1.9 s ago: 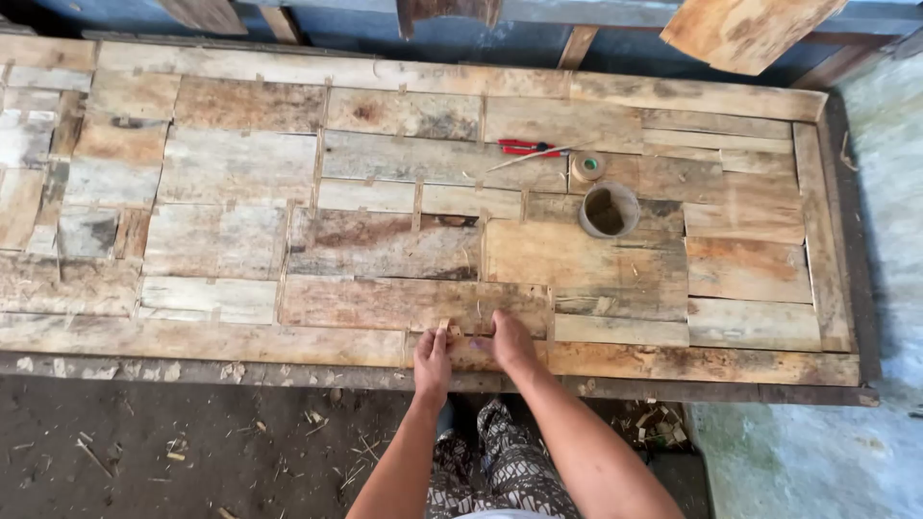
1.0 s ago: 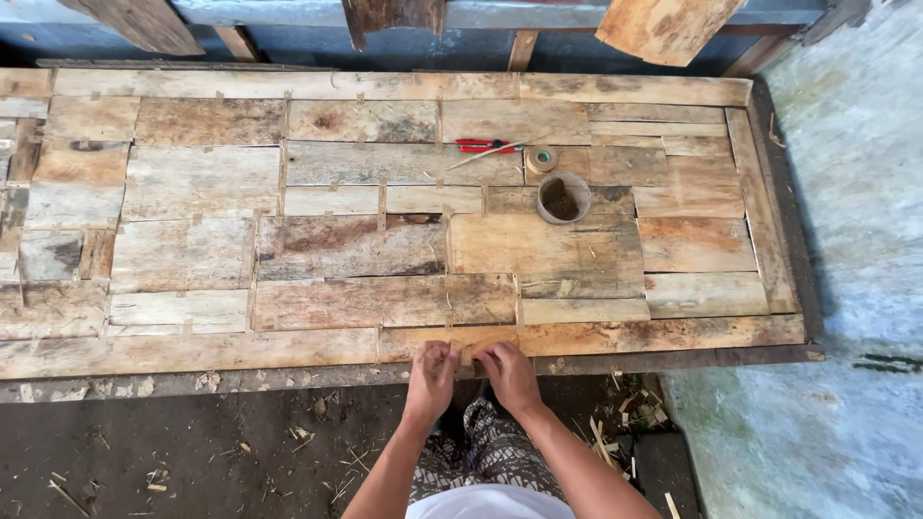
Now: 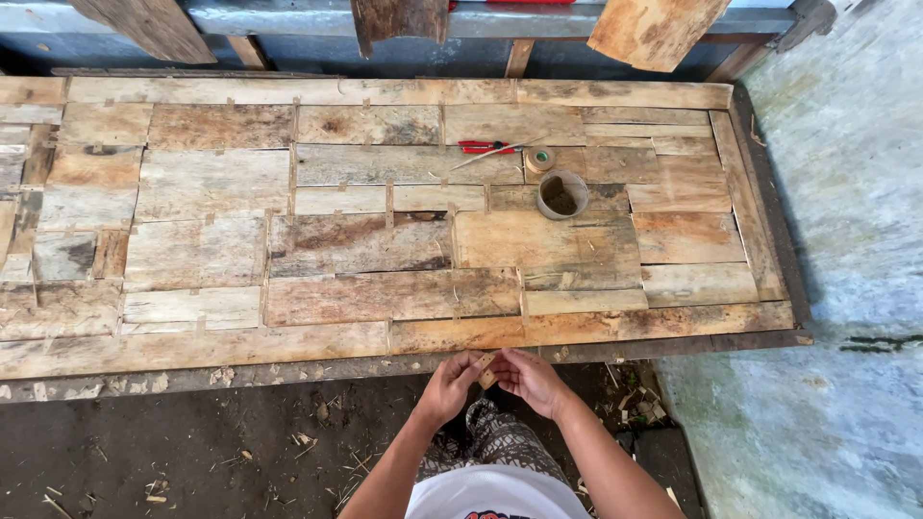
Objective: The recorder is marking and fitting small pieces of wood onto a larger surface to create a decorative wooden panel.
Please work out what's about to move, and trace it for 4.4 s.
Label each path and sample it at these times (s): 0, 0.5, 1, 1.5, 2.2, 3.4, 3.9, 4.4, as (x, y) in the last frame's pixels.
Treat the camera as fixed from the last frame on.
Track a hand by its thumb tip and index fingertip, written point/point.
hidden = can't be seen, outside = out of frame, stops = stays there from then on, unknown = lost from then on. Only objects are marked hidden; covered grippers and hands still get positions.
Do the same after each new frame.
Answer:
strip of brown paper tape: (486, 371) (489, 373) (503, 359) (547, 311) (573, 194) (559, 215) (542, 273) (532, 283)
left hand: (479, 364)/(487, 370) (484, 366)/(487, 371) (498, 342)/(498, 354) (536, 316)/(534, 329) (559, 204)/(559, 224) (562, 218)/(561, 241) (541, 257)/(540, 276) (534, 298)/(534, 315)
right hand: (507, 349)/(494, 359) (505, 354)/(498, 362) (517, 349)/(513, 348) (568, 299)/(559, 295) (584, 180)/(586, 175) (559, 199)/(585, 197) (555, 244)/(546, 258) (538, 262)/(536, 265)

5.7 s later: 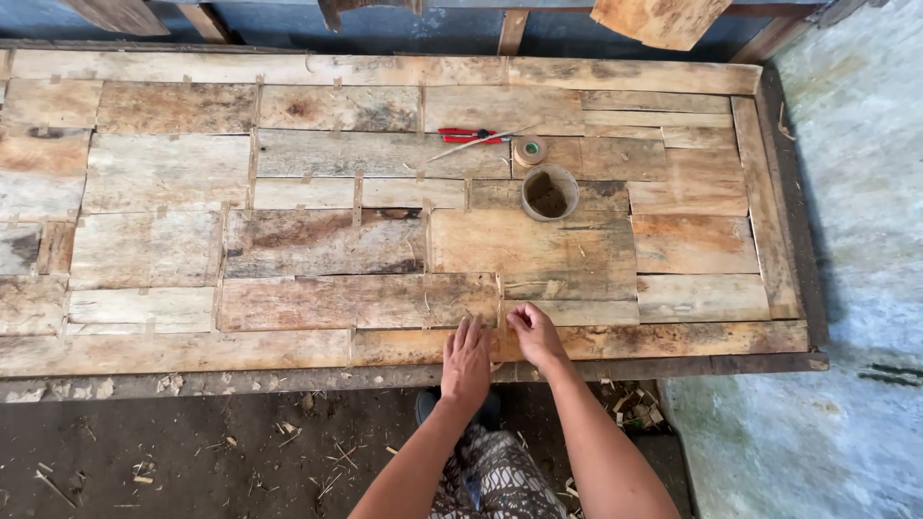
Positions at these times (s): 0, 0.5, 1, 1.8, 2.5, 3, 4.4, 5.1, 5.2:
left hand: (483, 357)/(486, 325) (509, 348)/(499, 351) (501, 357)/(499, 357) stops
right hand: (508, 315)/(510, 319) (506, 307)/(510, 308) (504, 307)/(509, 307) (504, 301)/(510, 304) (499, 297)/(505, 299) (501, 305)/(507, 305) (502, 300)/(515, 299) (495, 307)/(519, 305) (494, 305)/(519, 302)

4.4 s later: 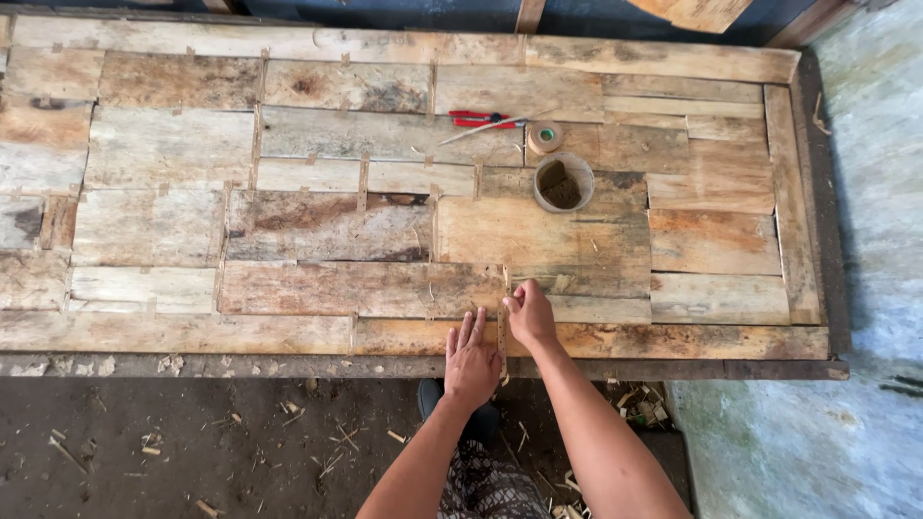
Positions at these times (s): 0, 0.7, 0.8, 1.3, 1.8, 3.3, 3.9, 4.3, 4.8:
right hand: (505, 297)/(519, 297) (497, 304)/(522, 304) (497, 302)/(522, 300) (498, 311)/(523, 305) (504, 308)/(519, 303) (493, 315)/(519, 310) (493, 302)/(517, 309) (492, 310)/(518, 307) (492, 323)/(517, 301)

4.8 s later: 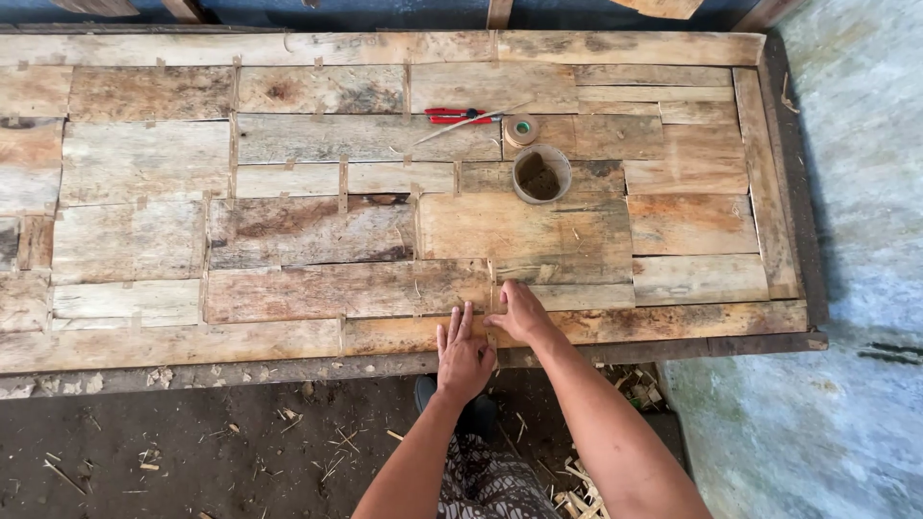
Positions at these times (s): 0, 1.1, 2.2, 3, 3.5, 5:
left hand: (492, 347)/(487, 354) (502, 360)/(495, 358) (498, 364)/(492, 364) (496, 368)/(493, 365) (493, 372)/(490, 368) (496, 385)/(489, 383)
right hand: (482, 322)/(506, 298) (484, 325)/(503, 299) (480, 311)/(505, 312) (488, 329)/(510, 308) (490, 333)/(513, 307) (496, 300)/(519, 307)

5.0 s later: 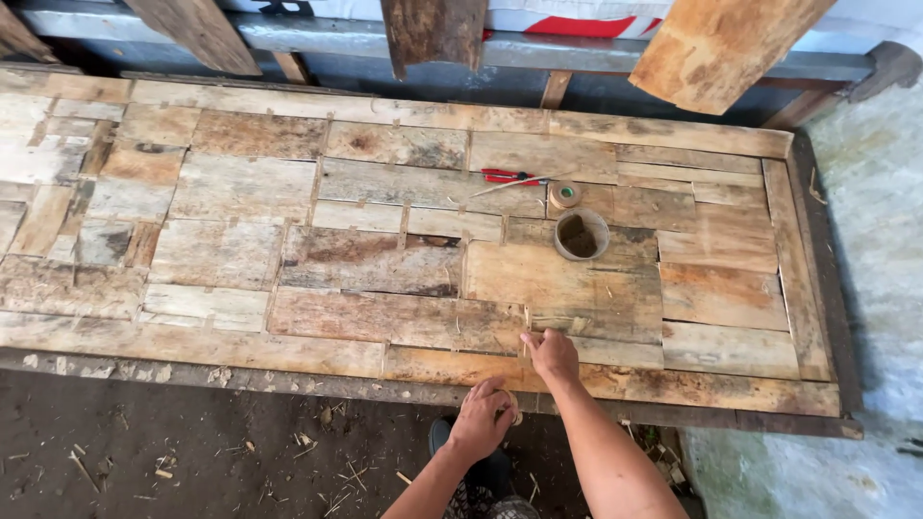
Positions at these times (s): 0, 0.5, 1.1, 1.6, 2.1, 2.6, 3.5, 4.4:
strip of brown paper tape: (521, 378) (515, 401) (493, 415) (503, 415) (550, 385) (601, 369) (550, 314) (517, 222)
left hand: (513, 410)/(507, 408) (504, 404)/(496, 408) (489, 419)/(486, 414) (500, 414)/(497, 410) (562, 382)/(556, 378) (594, 364)/(587, 362) (561, 316)/(556, 312) (524, 223)/(518, 223)
right hand: (520, 334)/(542, 344) (536, 356)/(545, 364) (507, 408)/(495, 412) (518, 407)/(514, 408) (639, 377)/(652, 372) (643, 379)/(662, 371) (629, 314)/(630, 318) (619, 225)/(627, 221)

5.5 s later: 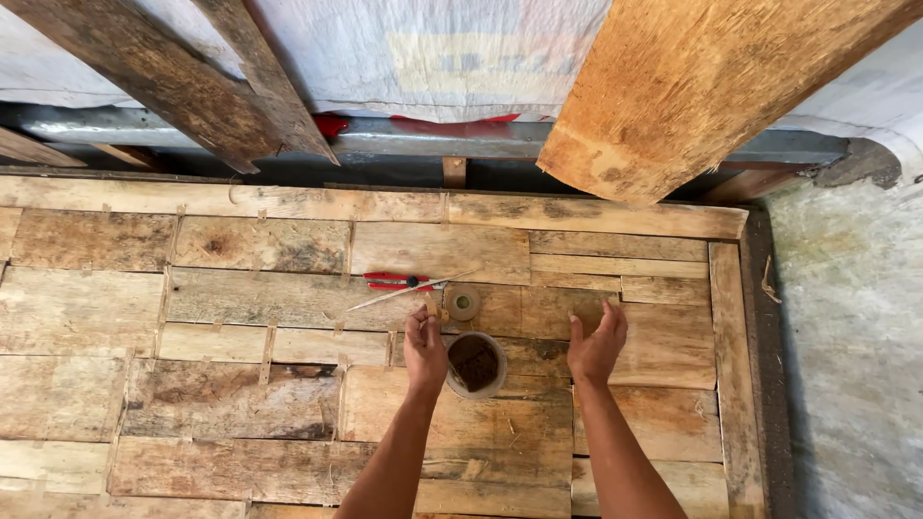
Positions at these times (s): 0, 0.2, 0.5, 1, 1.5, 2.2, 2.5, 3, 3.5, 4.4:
strip of brown paper tape: (431, 306) (435, 305) (437, 304) (433, 307) (429, 310) (384, 333) (377, 333) (360, 324) (333, 330) (383, 326)
thin pale wood sliver: (395, 294) (395, 294) (395, 294) (395, 294) (395, 294) (395, 294) (395, 294) (377, 302) (358, 304) (323, 306)
roll of brown tape: (461, 303) (461, 303) (461, 303) (461, 303) (461, 303) (459, 306) (457, 307) (458, 307) (459, 308) (491, 309)
left hand: (432, 318)/(433, 314) (436, 317)/(435, 315) (437, 316)/(435, 312) (434, 318)/(434, 317) (431, 319)/(433, 319) (381, 337)/(381, 329) (374, 335)/(373, 328) (368, 332)/(369, 328) (330, 339)/(335, 339) (384, 341)/(384, 342)
right hand: (574, 317)/(605, 300) (575, 317)/(605, 300) (572, 320)/(601, 301) (573, 322)/(593, 307) (569, 317)/(575, 316) (442, 325)/(446, 318) (442, 309)/(460, 278) (421, 296)/(416, 286) (363, 303)/(358, 297) (476, 322)/(496, 292)

